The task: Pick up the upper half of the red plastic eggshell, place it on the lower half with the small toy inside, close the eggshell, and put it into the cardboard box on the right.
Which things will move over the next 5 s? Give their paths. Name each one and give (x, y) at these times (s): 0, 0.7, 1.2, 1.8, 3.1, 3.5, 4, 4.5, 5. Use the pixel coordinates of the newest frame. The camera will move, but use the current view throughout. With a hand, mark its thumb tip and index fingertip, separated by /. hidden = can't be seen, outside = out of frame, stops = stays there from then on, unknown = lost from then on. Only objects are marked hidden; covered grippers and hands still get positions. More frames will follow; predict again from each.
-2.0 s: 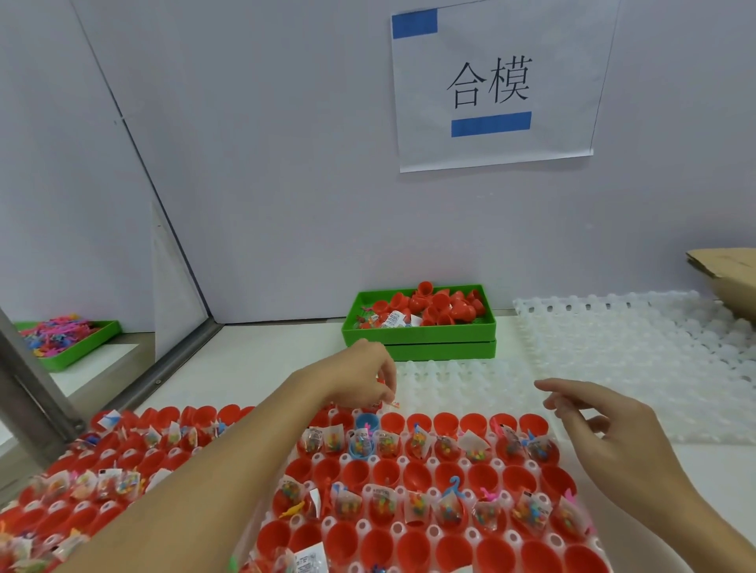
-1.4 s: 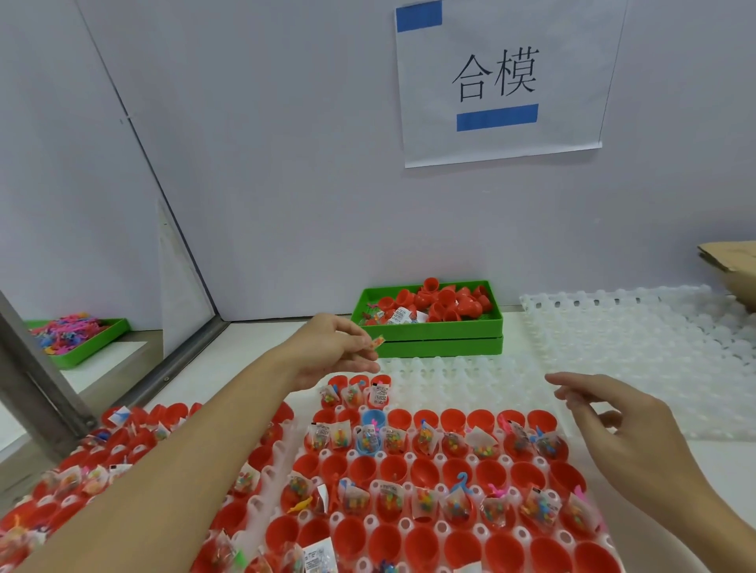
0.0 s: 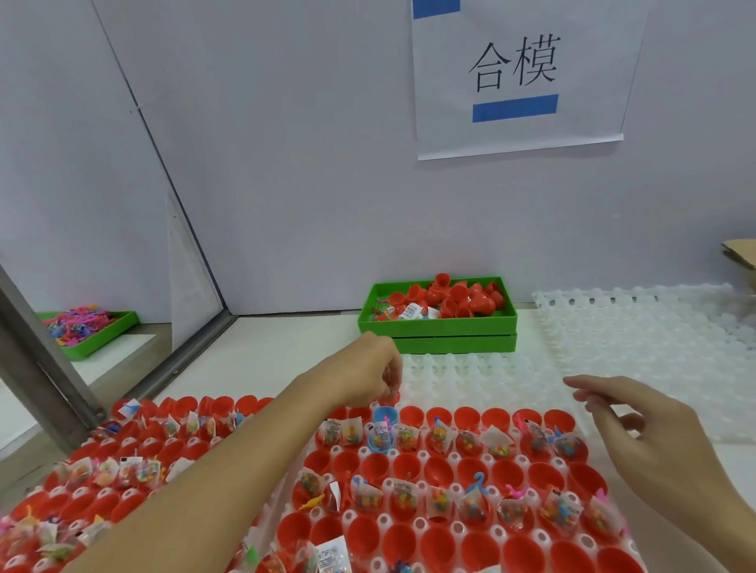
red plastic eggshell with toy: (389, 398) (389, 398) (389, 387) (406, 360) (589, 367) (557, 389) (548, 407) (549, 401) (556, 400)
left hand: (391, 390)/(397, 390) (389, 367)/(401, 343) (394, 369)/(398, 370) (416, 344)/(418, 347) (587, 392)/(552, 336) (539, 413)/(534, 382) (536, 425)/(545, 394) (533, 417)/(536, 403) (524, 419)/(537, 409)
right hand: (592, 403)/(564, 386) (593, 402)/(567, 383) (590, 402)/(565, 385) (594, 393)/(575, 375) (595, 370)/(584, 350) (555, 414)/(562, 379) (543, 433)/(547, 383) (544, 428)/(548, 383) (556, 430)/(557, 380)

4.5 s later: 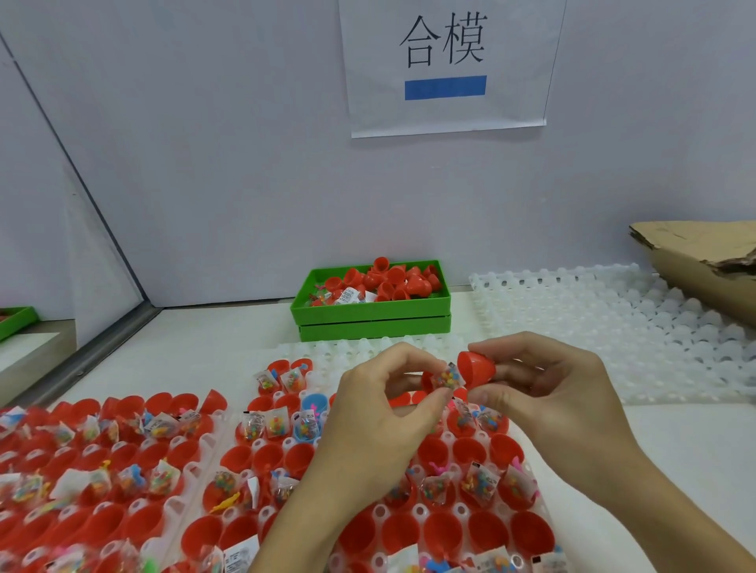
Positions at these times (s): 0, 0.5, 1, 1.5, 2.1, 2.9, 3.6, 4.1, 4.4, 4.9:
left hand: (453, 393)/(455, 378) (445, 395)/(455, 383) (454, 388)/(455, 371) (442, 384)/(455, 369) (453, 382)/(454, 361) (464, 370)/(455, 327) (469, 391)/(465, 341) (472, 395)/(468, 342) (461, 392)/(461, 339) (454, 388)/(462, 351)
right hand: (462, 402)/(464, 357) (472, 403)/(473, 353) (475, 399)/(466, 358) (477, 394)/(468, 352) (479, 388)/(473, 345) (477, 384)/(473, 342) (476, 390)/(467, 347) (479, 393)/(470, 354) (471, 387)/(469, 352) (459, 381)/(464, 362)

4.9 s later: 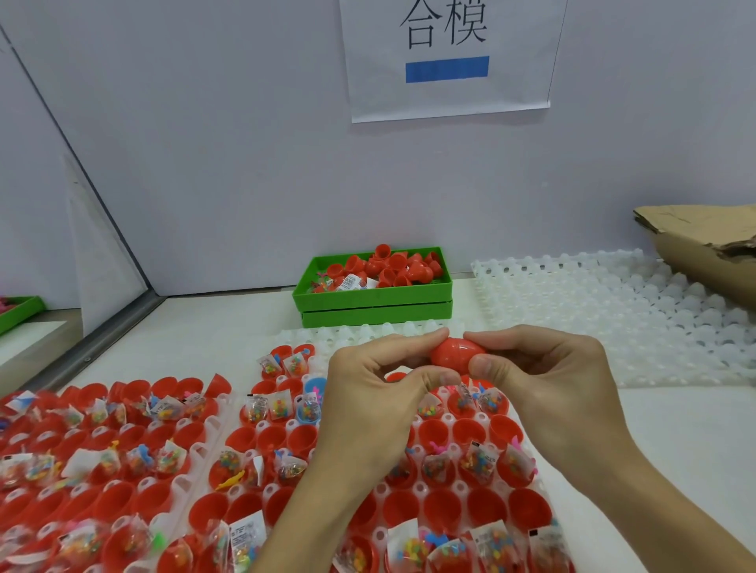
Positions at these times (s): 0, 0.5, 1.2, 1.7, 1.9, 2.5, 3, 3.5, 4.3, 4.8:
red plastic eggshell with toy: (457, 356) (457, 361) (453, 368) (466, 363) (461, 359) (460, 359) (470, 367) (460, 359) (466, 360) (463, 365)
left hand: (453, 369)/(461, 331) (443, 368)/(462, 334) (449, 377)/(467, 347) (444, 373)/(479, 333) (499, 375)/(473, 326) (498, 383)/(487, 336) (477, 387)/(486, 348) (508, 371)/(464, 320) (507, 372)/(477, 313) (476, 379)/(476, 351)
right hand: (459, 362)/(463, 342) (463, 361)/(464, 342) (454, 371)/(454, 351) (464, 351)/(433, 350) (466, 363)/(439, 339) (462, 367)/(436, 341) (485, 332)/(434, 352) (460, 371)/(432, 351) (464, 354)/(433, 351) (480, 321)/(414, 362)

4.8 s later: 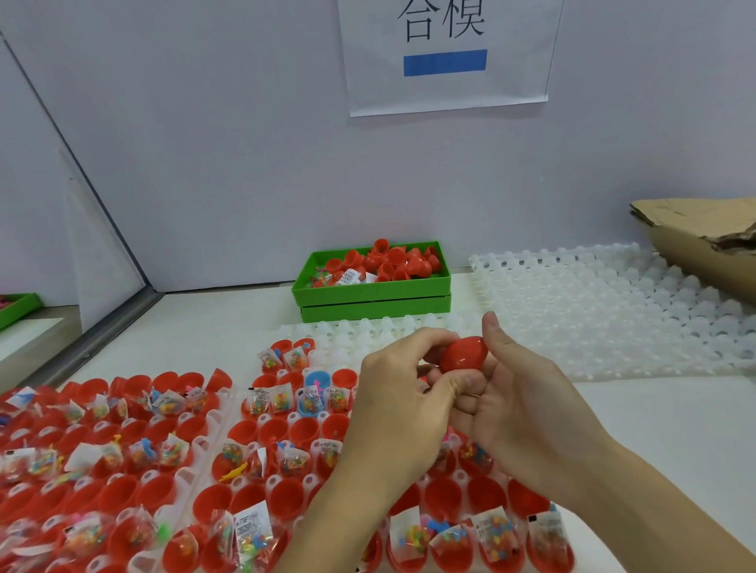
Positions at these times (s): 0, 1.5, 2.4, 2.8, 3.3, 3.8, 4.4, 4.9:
red plastic eggshell with toy: (463, 356) (464, 355) (462, 342) (462, 335) (458, 353) (461, 366) (460, 357) (454, 357)
left hand: (475, 369)/(476, 342) (515, 368)/(466, 311) (489, 360)/(464, 324) (466, 350)/(459, 320) (432, 361)/(453, 326) (435, 365)/(454, 342) (477, 376)/(469, 330) (461, 354)/(475, 338)
right hand: (480, 312)/(414, 353) (478, 324)/(428, 337) (479, 338)/(459, 327) (485, 336)/(462, 312) (463, 357)/(460, 340) (467, 367)/(449, 350) (444, 355)/(431, 344) (469, 338)/(427, 343)

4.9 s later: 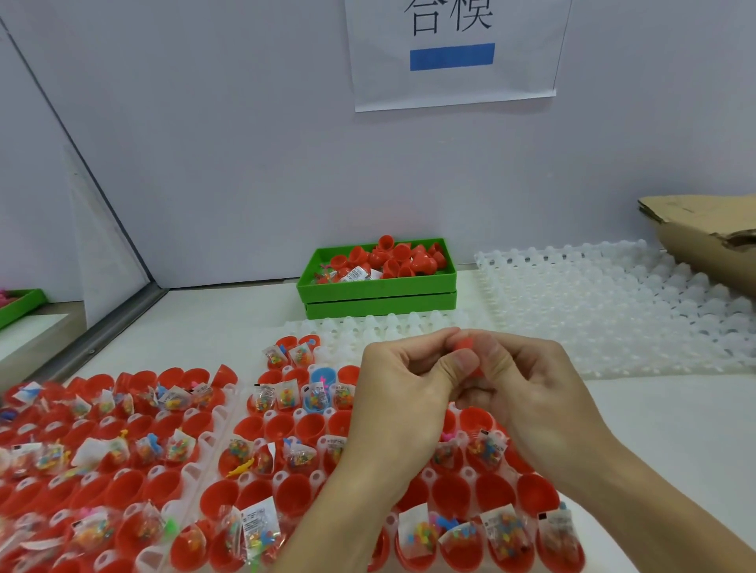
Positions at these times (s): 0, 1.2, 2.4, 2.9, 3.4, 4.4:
red plastic eggshell with toy: (465, 353) (441, 316) (447, 341) (661, 201) outside hidden
left hand: (470, 351)/(485, 334) (452, 339)/(441, 276) (470, 368)/(455, 303) (481, 355)/(452, 292) (472, 348)/(458, 305) (333, 285)/(339, 292)
right hand: (480, 334)/(437, 339) (495, 343)/(480, 289) (442, 355)/(443, 339) (663, 204)/(659, 209) (687, 220)/(676, 214) (533, 336)/(508, 332)

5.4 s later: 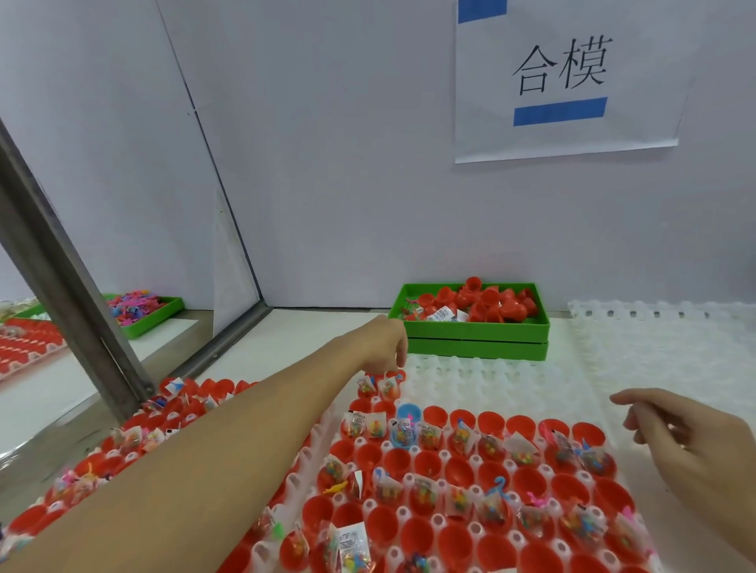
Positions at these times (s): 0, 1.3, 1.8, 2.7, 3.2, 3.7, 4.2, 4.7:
red plastic eggshell with toy: (391, 384) (590, 414) (611, 388) (553, 406) (551, 412) (559, 408) stops
left hand: (395, 365)/(402, 364) (587, 362)/(612, 387) (602, 330)/(589, 329) (557, 420)/(555, 403) (553, 416)/(561, 399) (555, 418)/(564, 405) (559, 411)/(569, 399) (561, 424)/(556, 371)
right hand: (642, 415)/(611, 402) (609, 401)/(584, 367) (635, 385)/(608, 356) (552, 434)/(546, 381) (557, 433)/(553, 373) (557, 431)/(560, 387) (557, 434)/(552, 383) (561, 421)/(563, 385)

